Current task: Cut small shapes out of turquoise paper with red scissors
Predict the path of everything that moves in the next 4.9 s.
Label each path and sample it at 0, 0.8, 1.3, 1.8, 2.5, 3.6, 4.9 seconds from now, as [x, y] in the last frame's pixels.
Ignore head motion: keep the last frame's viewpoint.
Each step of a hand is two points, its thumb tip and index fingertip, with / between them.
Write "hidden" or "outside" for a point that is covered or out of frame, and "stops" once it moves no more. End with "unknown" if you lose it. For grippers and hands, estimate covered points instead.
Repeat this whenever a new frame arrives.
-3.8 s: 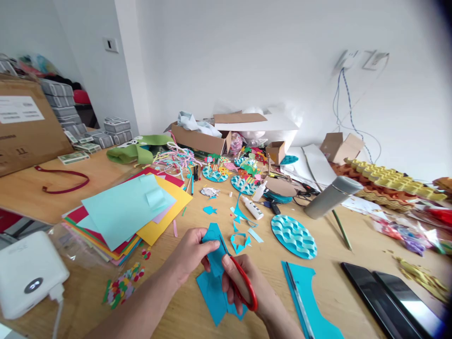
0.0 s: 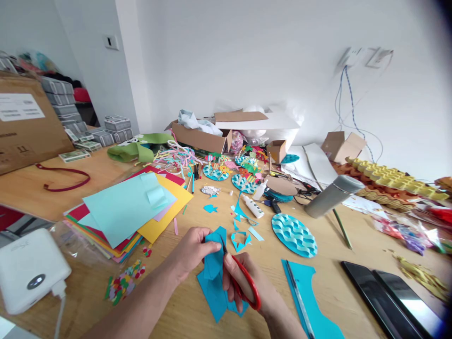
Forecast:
left hand: [223, 245]/[215, 250] [226, 247]/[219, 251] [223, 243]/[219, 247] [222, 242]/[217, 249] [222, 242]/[216, 250] [222, 243]/[216, 251] [220, 234]/[218, 241]

